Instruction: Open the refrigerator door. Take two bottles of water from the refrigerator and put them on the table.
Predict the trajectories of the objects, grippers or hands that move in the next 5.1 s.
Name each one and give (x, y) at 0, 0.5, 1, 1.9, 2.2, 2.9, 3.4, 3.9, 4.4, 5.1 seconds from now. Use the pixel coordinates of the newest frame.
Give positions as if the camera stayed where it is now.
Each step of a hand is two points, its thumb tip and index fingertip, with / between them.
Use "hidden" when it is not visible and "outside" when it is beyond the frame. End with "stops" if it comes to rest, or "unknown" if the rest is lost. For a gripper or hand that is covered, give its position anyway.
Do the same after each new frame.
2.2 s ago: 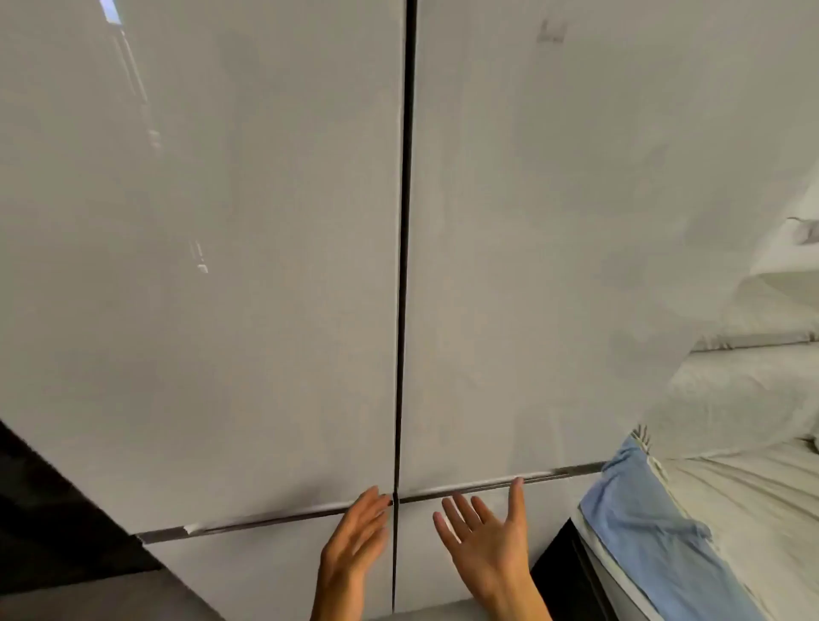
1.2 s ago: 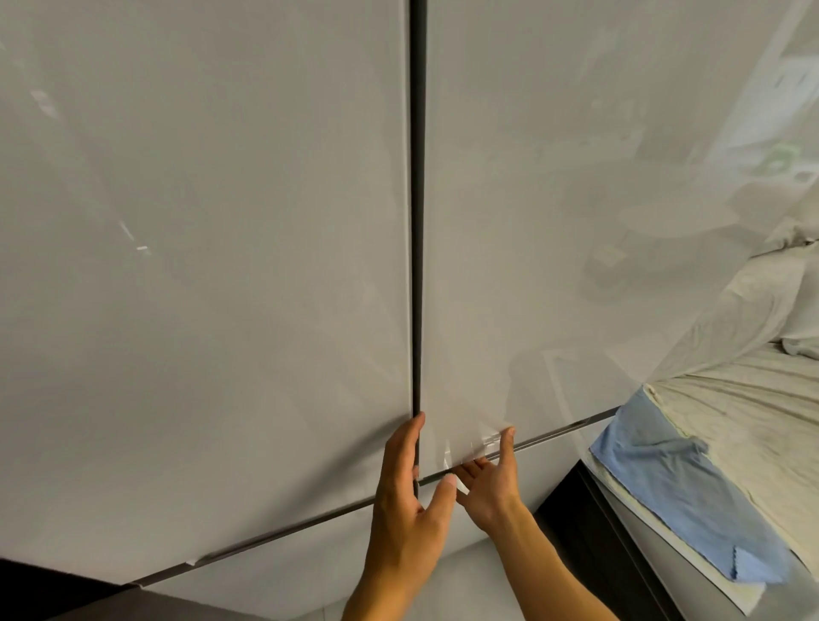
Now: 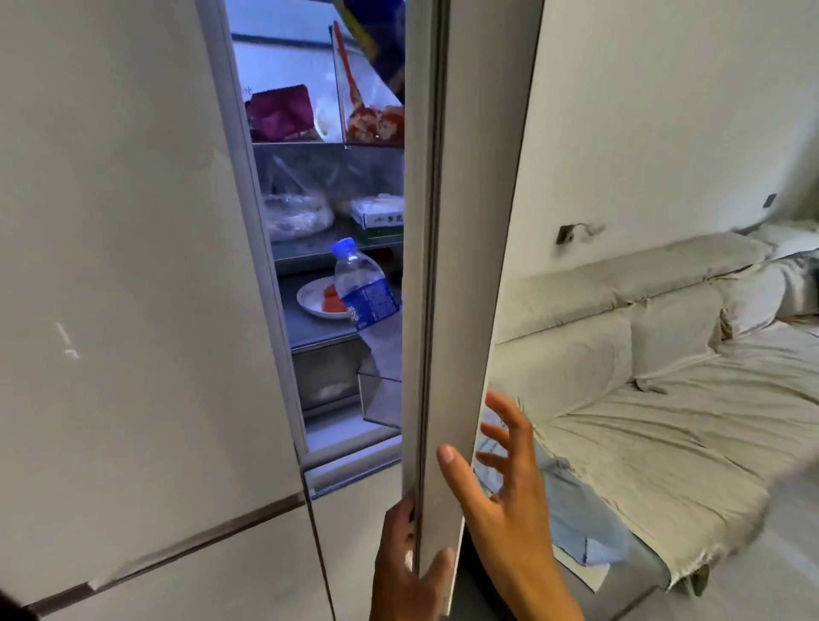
white fridge door (right-hinged): (454, 269) (638, 254) (670, 223) (663, 219) (373, 351) (373, 351) (373, 351) (373, 351) (373, 351) hidden
white fridge door (left-hinged): (134, 294) (134, 294) (134, 294) (134, 294) (134, 294) (134, 294) (117, 328) (98, 333) outside hidden
blue-capped water bottle: (370, 301) (370, 301) (697, 318) (706, 308) (706, 308) hidden hidden hidden hidden hidden
left hand: (462, 551)/(429, 491) (533, 463)/(518, 405) (667, 386)/(645, 318) (620, 423)/(607, 360) (510, 431)/(494, 376) (232, 548)/(210, 513) (257, 560)/(240, 527) (220, 611)/(202, 558) outside unknown
right hand: (440, 452)/(486, 391) (646, 430)/(743, 391) (696, 391)/(802, 352) (721, 368)/(797, 342) (627, 401)/(685, 371) (311, 466)/(293, 491) (294, 469)/(282, 489) (300, 551)/(290, 568) (178, 593)/(171, 580) unknown

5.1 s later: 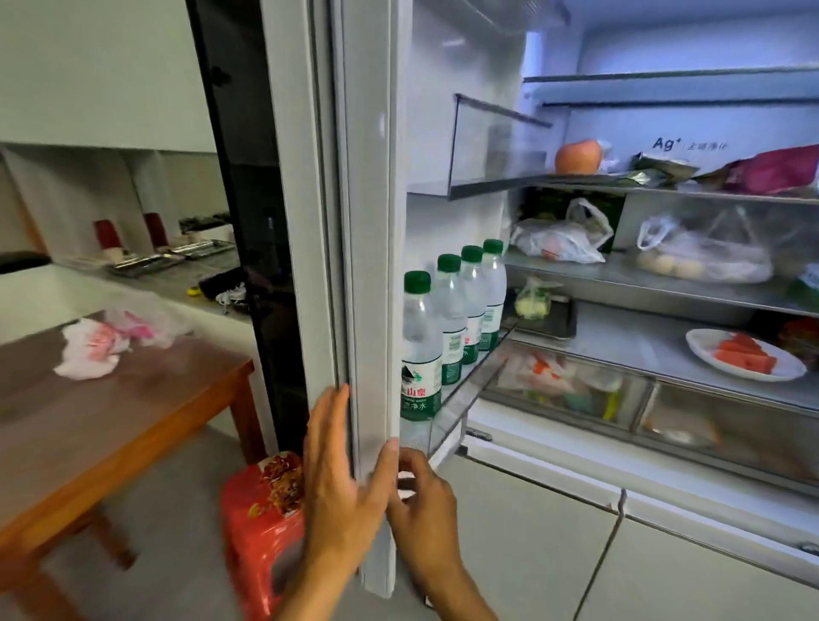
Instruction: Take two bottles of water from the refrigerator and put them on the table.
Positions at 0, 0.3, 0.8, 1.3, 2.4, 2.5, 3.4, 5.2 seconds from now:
white fridge door (left-hinged): (384, 269) (358, 239) (359, 220) (374, 221) (345, 243) stops
green-capped water bottle: (418, 348) (418, 348) (418, 348) (418, 348) (369, 317) (377, 310) outside outside
green-capped water bottle: (449, 320) (449, 320) (449, 320) (449, 320) (417, 306) (431, 299) outside outside
left hand: (389, 434)/(339, 384) (330, 392)/(284, 343) (299, 367)/(265, 327) (301, 369)/(267, 326) (394, 341)/(361, 287) (400, 332)/(370, 280) outside outside
right hand: (373, 475)/(381, 452) (359, 444)/(355, 413) (359, 405)/(365, 365) (364, 400)/(364, 359) (392, 339)/(411, 283) (397, 335)/(423, 277) outside outside

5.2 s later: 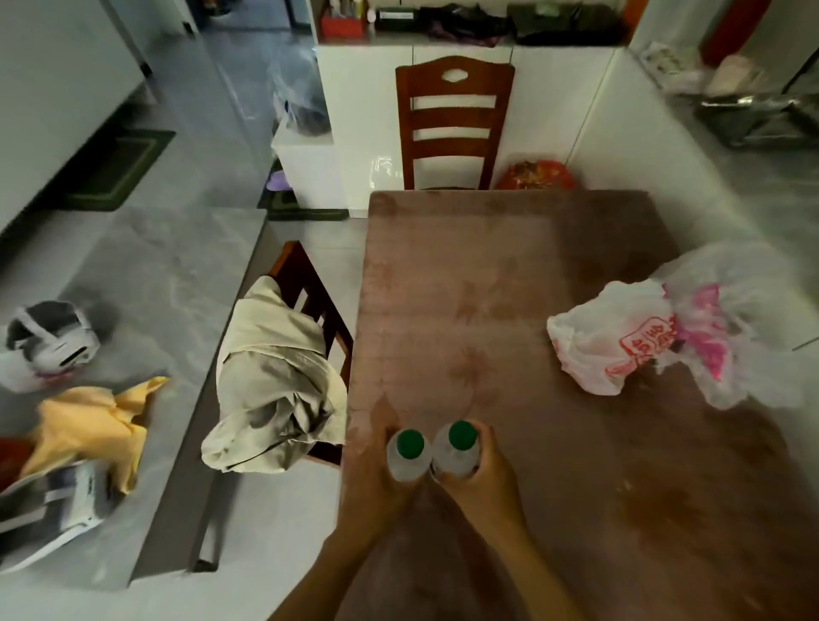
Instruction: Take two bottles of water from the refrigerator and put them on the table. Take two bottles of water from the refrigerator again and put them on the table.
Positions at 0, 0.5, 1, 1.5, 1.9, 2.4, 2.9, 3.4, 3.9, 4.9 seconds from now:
left hand: (416, 462)/(411, 448) (436, 459)/(409, 424) (434, 481)/(394, 431) outside/(467, 596) unknown
right hand: (428, 471)/(456, 427) (432, 477)/(458, 429) (438, 483)/(485, 427) outside unknown

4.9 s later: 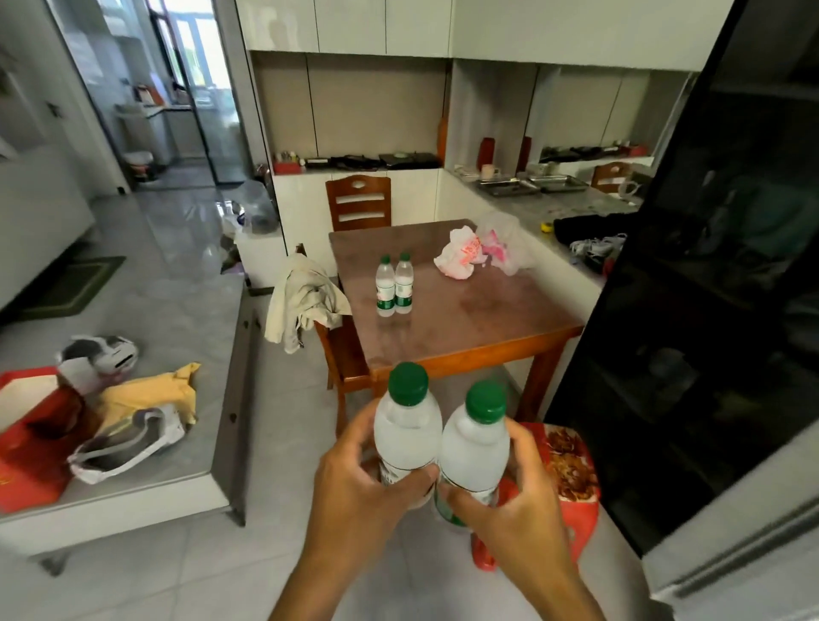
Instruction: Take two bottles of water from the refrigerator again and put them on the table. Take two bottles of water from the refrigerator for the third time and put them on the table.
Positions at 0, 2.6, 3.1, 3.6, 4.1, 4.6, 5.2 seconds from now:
green-capped water bottle: (408, 433) hidden hidden (421, 294) stops
green-capped water bottle: (475, 451) hidden (441, 281) stops

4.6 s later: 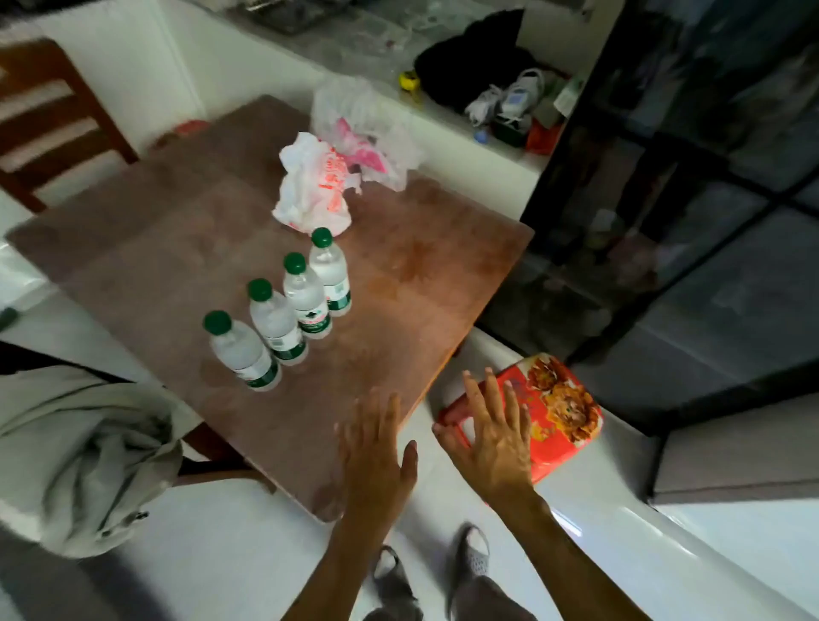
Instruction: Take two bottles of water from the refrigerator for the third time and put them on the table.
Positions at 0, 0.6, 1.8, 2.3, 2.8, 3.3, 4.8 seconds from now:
left hand: (415, 440)/(390, 400) outside unknown
right hand: (437, 419)/(464, 372) outside unknown

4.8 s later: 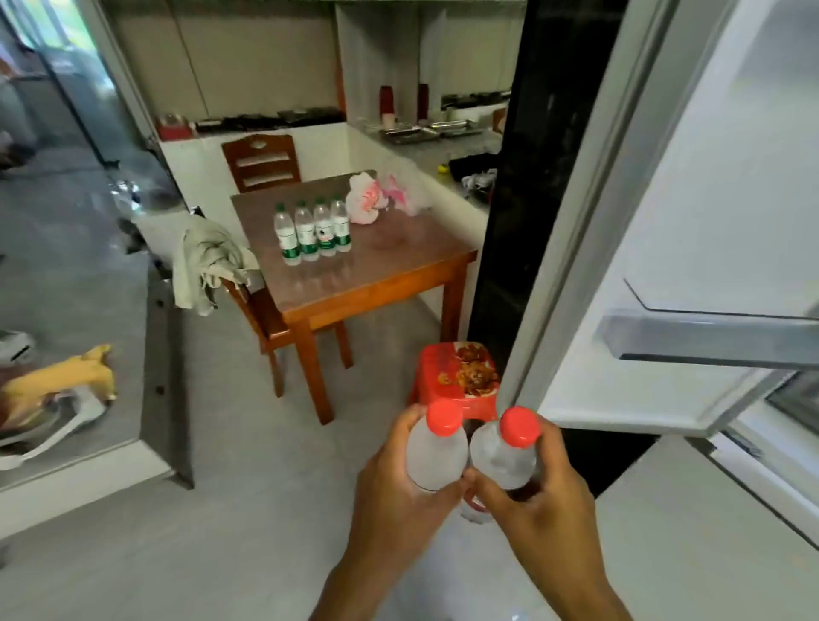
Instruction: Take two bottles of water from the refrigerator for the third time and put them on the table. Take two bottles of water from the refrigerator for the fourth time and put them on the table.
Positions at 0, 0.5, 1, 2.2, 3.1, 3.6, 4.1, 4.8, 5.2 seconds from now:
red-capped water bottle with red label: (436, 448) (301, 335) (292, 260) (293, 237) (296, 254) (296, 254) hidden hidden hidden
red-capped water bottle with landscape label: (503, 455) (344, 326) (321, 253) (316, 240) (315, 245) (315, 245) hidden hidden hidden
left hand: (485, 476)/(445, 409) (322, 299)/(300, 308) (302, 246)/(285, 237) (303, 224)/(289, 215) (316, 256)/(317, 252) (337, 322)/(363, 296) (337, 466)/(394, 425) outside unknown
right hand: (460, 489)/(502, 426) (315, 320)/(328, 300) (299, 248)/(307, 228) (304, 229)/(307, 216) (326, 241)/(342, 230) (346, 307)/(382, 314) (353, 453)/(396, 504) unknown

